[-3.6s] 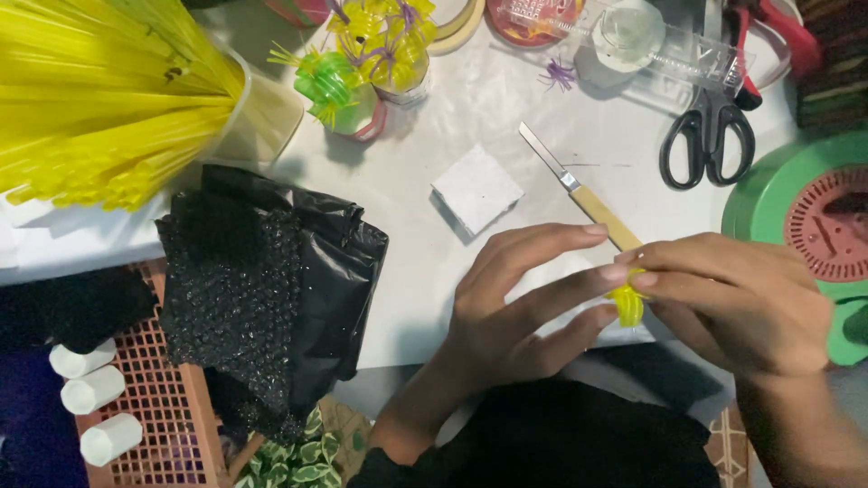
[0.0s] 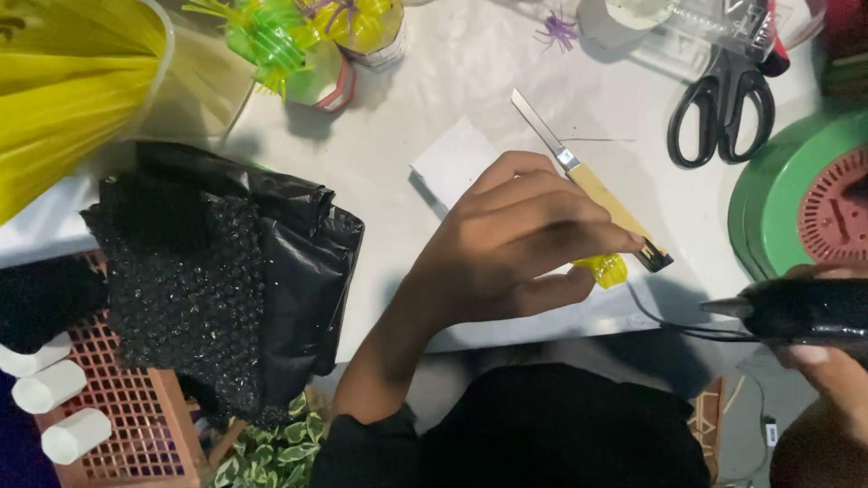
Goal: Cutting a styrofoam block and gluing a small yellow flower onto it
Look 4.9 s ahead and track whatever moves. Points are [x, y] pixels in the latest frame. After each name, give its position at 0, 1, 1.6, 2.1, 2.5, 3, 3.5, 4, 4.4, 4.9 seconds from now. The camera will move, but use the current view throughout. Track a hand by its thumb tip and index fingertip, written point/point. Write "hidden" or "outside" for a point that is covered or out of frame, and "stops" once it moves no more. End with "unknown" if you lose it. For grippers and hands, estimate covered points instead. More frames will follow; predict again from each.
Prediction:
black hot glue gun: [807, 312] [778, 308] [765, 304] [763, 299] [771, 295] [784, 295] [773, 297] [768, 298] [769, 297] [780, 294]
left hand: [599, 250]/[629, 244] [591, 250]/[623, 253] [587, 262]/[616, 254] [592, 268]/[611, 257] [592, 264]/[610, 259] [591, 272]/[609, 261] [595, 268]/[612, 262] [599, 269]/[611, 260] [598, 266]/[611, 260] [596, 273]/[611, 260]
right hand: [766, 336]/[781, 285] [761, 347]/[744, 290] [744, 331]/[738, 322] [737, 326]/[732, 308] [742, 325]/[742, 303] [773, 337]/[841, 387] [755, 329]/[753, 275] [744, 328]/[743, 305] [744, 324]/[737, 307] [760, 330]/[769, 323]

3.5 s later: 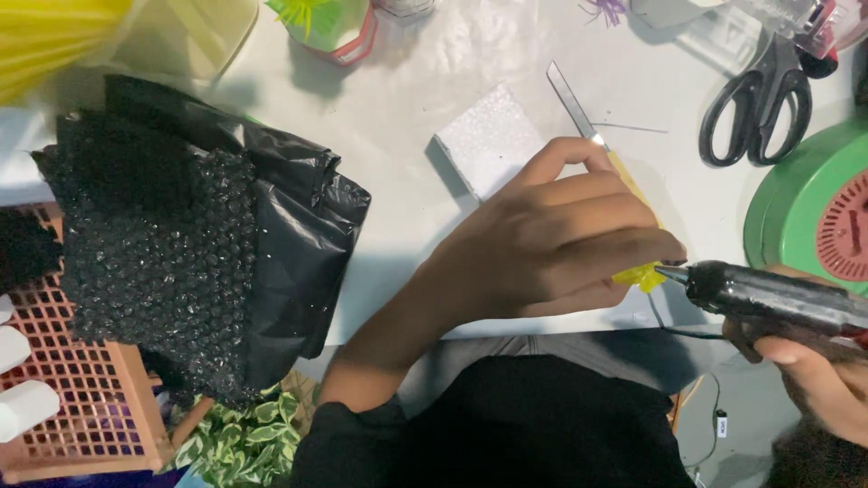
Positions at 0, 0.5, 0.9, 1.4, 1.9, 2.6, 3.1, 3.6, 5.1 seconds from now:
right hand: [757, 331]/[758, 278] [754, 330]/[750, 307] [753, 326]/[743, 309] [757, 332]/[763, 326] [751, 328]/[741, 308] [756, 328]/[754, 287] [758, 333]/[766, 278] [759, 337]/[778, 311] [769, 344]/[804, 389]

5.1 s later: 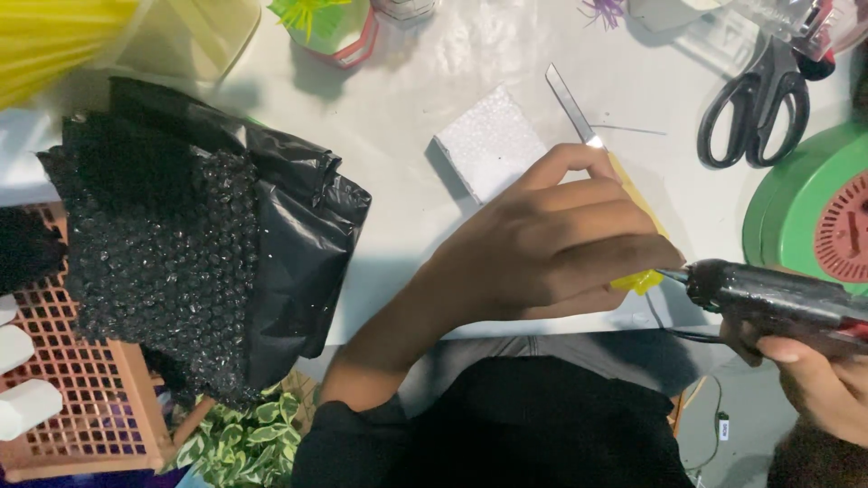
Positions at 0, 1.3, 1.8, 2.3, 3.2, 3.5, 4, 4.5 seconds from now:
left hand: [645, 263]/[672, 258] [633, 260]/[661, 251] [637, 258]/[661, 250] [636, 253]/[659, 256] [631, 253]/[658, 257] [636, 251]/[659, 259] [636, 256]/[660, 259] [640, 258]/[662, 259]
right hand: [771, 344]/[806, 389] [761, 334]/[743, 317] [773, 337]/[776, 347] [778, 345]/[822, 399] [776, 340]/[810, 391] [779, 339]/[819, 399] [783, 347]/[823, 395] [775, 341]/[802, 391]

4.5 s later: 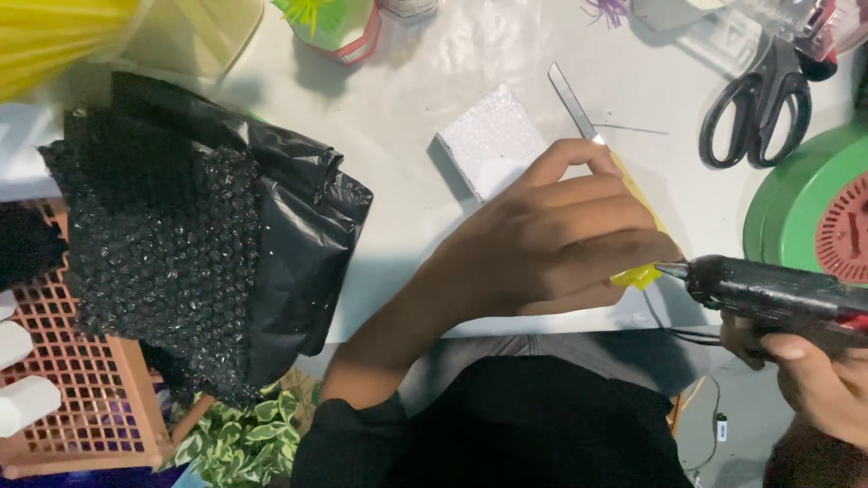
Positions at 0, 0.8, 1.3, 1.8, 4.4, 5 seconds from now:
small yellow plastic flower: [639, 275] [640, 275] [639, 270] [645, 256] [651, 245] [661, 254]
black hot glue gun: [777, 291] [784, 292] [835, 303] [828, 315] [844, 250] outside
left hand: [643, 254]/[666, 254] [641, 251]/[662, 255] [637, 265]/[666, 251] [635, 249]/[673, 236] [657, 269]/[667, 220] [669, 257]/[683, 231]
right hand: [774, 341]/[802, 390] [779, 330]/[784, 353] [855, 357]/[763, 325] outside/[824, 324] [794, 308]/[824, 285] [672, 277]/[687, 276]

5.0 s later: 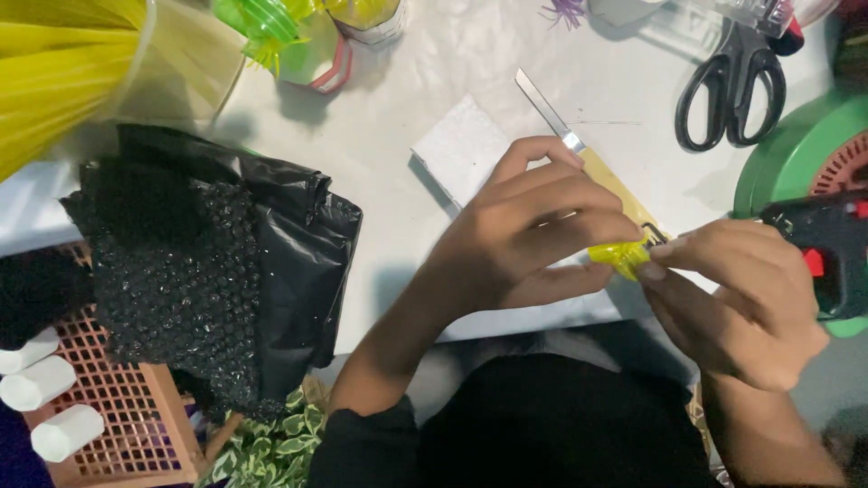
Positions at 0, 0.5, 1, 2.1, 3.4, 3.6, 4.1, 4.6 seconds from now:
small yellow plastic flower: [621, 255] [624, 253] [628, 263] [639, 243] [653, 242] stops
left hand: [627, 258]/[632, 233] [626, 247]/[631, 233] [622, 232]/[629, 244] [637, 249]/[625, 200] [644, 255]/[629, 222] [640, 254]/[629, 222] [645, 251]/[633, 219] [644, 247]/[634, 221]
right hand: [637, 276]/[654, 272] [647, 253]/[650, 257] [638, 268]/[647, 279] [646, 267]/[642, 283] [658, 268]/[653, 284] [655, 276]/[652, 283] [645, 266]/[662, 284] [645, 262]/[654, 272]

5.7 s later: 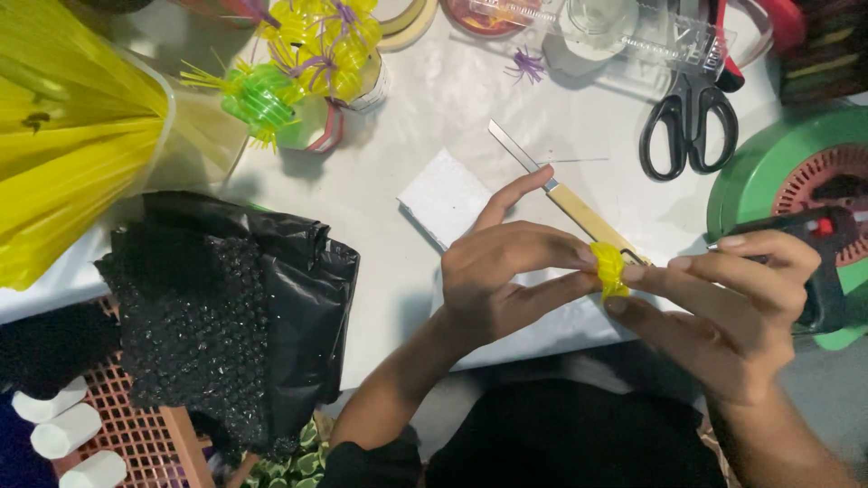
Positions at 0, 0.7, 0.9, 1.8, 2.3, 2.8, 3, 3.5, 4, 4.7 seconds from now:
small yellow plastic flower: [609, 270] [609, 273] [610, 273] [609, 274] [609, 273] [609, 273] [609, 272] [615, 273] [618, 257] [615, 227]
left hand: [603, 277]/[588, 258] [606, 280]/[586, 260] [606, 281]/[586, 260] [606, 285]/[589, 270] [606, 282]/[586, 264] [605, 280]/[583, 263] [605, 278]/[584, 261] [604, 279]/[581, 258] [600, 266]/[590, 253] [605, 249]/[605, 246]
right hand: [612, 291]/[630, 299] [608, 293]/[628, 297] [610, 295]/[627, 304] [609, 297]/[629, 290] [610, 294]/[625, 297] [604, 295]/[626, 290] [609, 294]/[632, 279] [624, 326]/[654, 285] [636, 263]/[645, 243] [632, 238]/[653, 220]

